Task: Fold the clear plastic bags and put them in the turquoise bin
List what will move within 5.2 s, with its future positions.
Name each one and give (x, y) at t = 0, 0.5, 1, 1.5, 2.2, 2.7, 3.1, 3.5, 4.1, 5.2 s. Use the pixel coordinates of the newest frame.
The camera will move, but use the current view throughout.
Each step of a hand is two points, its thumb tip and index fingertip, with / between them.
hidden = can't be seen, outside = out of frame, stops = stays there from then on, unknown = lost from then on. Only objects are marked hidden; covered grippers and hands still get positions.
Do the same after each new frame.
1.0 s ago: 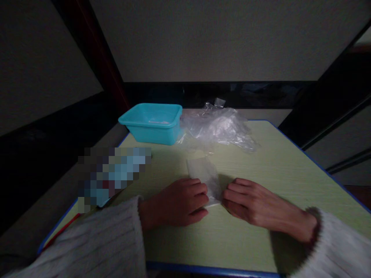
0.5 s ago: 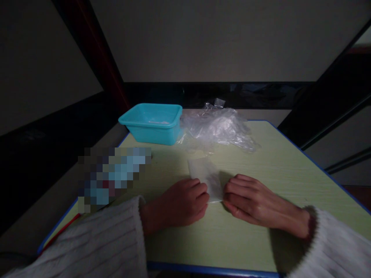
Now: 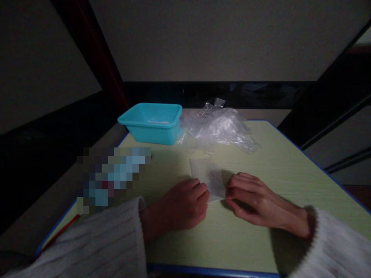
left hand: (204, 203)/(204, 204) (203, 200)/(203, 205) (208, 212)/(206, 197) (196, 191)/(205, 187) (196, 184)/(198, 166) (195, 180)/(193, 159) (194, 179)/(194, 158) (193, 178)/(193, 158) (193, 178)/(193, 157) (207, 191)/(208, 170)
right hand: (228, 199)/(228, 205) (222, 205)/(213, 191) (224, 199)/(211, 193) (224, 197)/(213, 196) (219, 178)/(225, 178) (219, 174)/(220, 162) (219, 172)/(217, 162) (209, 189)/(203, 175) (206, 201)/(198, 175) (206, 206)/(202, 170)

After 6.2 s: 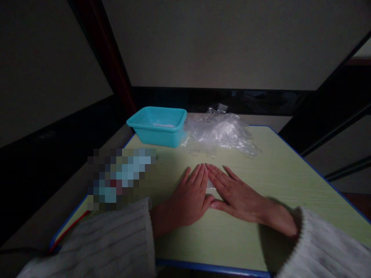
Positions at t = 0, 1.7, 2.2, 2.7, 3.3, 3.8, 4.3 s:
folded clear plastic bag: (210, 185) (213, 176) (216, 176) (213, 174) (203, 145) (188, 116) (168, 96)
left hand: (214, 196)/(209, 172) (206, 193)/(214, 180) (208, 176)/(205, 181) (210, 173)/(207, 174) (186, 147)/(187, 158) (175, 141)/(175, 144) (166, 134)/(159, 129)
right hand: (209, 207)/(203, 172) (221, 184)/(217, 188) (228, 167)/(228, 169) (219, 176)/(213, 169) (211, 146)/(206, 139) (195, 114)/(189, 111) (173, 92)/(170, 90)

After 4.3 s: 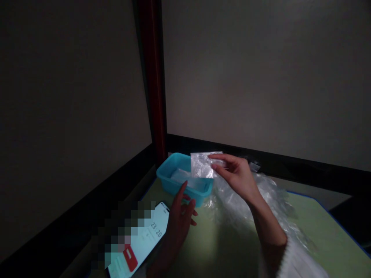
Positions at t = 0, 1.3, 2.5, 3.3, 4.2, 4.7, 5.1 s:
folded clear plastic bag: (205, 165) (184, 181) (185, 182) (185, 187) stops
turquoise plastic bin: (184, 178) (193, 188) stops
left hand: (193, 199)/(185, 184) (203, 220)/(202, 208) (205, 225)/(205, 210) stops
right hand: (211, 164)/(207, 159) (194, 179)/(184, 170) (201, 177)/(194, 182) (200, 192)/(186, 195) (201, 189)/(194, 192) (203, 200)/(190, 203) (206, 196)/(190, 198)

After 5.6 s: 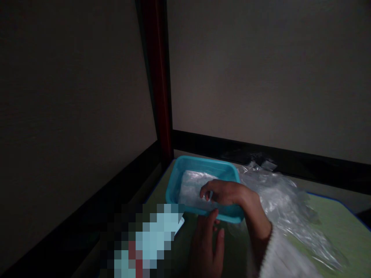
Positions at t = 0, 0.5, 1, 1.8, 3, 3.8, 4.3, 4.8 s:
turquoise plastic bin: (204, 189) (204, 188) (204, 185) (191, 183) (184, 177) (183, 176) (185, 180) (189, 187)
left hand: (216, 230)/(217, 212) (216, 229)/(217, 208) (215, 226)/(216, 204) (200, 211)/(200, 193) (202, 215)/(203, 203) (222, 226)/(220, 210) unknown
right hand: (219, 199)/(201, 200) (214, 186)/(200, 187) (226, 175)/(222, 181) (221, 173)/(220, 177) (239, 211)/(236, 214) (270, 265)/(266, 270) (269, 267)/(264, 273) (269, 268)/(262, 263)

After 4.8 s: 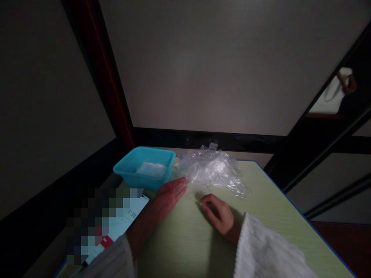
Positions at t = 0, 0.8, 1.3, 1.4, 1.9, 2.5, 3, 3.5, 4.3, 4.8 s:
loose clear plastic bag: (194, 181) (200, 207) (201, 205) (201, 203) (192, 204) (187, 205) (195, 206) (201, 214) (202, 212) (210, 214)
left hand: (176, 186)/(183, 181) (191, 203)/(192, 208) (202, 218)/(196, 201) (203, 219)/(199, 204) (187, 192)/(193, 199) (184, 192)/(192, 195) (176, 186)/(180, 190) unknown
right hand: (204, 205)/(202, 205) (213, 202)/(210, 190) (208, 207)/(211, 194) (209, 207)/(210, 193) (213, 201)/(212, 182) (211, 202)/(209, 185) (217, 192)/(219, 183) (225, 200)/(228, 193) (222, 202)/(217, 199) (267, 231)/(224, 194)

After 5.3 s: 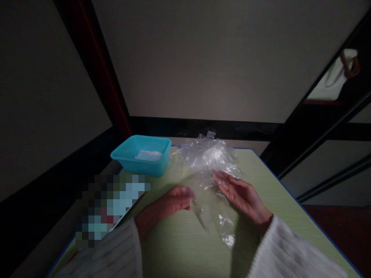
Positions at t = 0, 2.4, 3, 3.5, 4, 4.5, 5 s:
loose clear plastic bag: (211, 205) (202, 210) (203, 211) (202, 216) (197, 213) (196, 218) (199, 218)
left hand: (192, 197)/(193, 198) (180, 189)/(179, 177) (178, 183)/(177, 174) (195, 203)/(200, 205) (187, 206)/(178, 227) (183, 213)/(180, 224) (197, 222)/(197, 195)
right hand: (227, 181)/(223, 173) (208, 248)/(193, 239) (202, 221)/(200, 226) (205, 209)/(201, 210) (204, 212)/(199, 200) (204, 210)/(198, 201) (201, 217)/(197, 201)

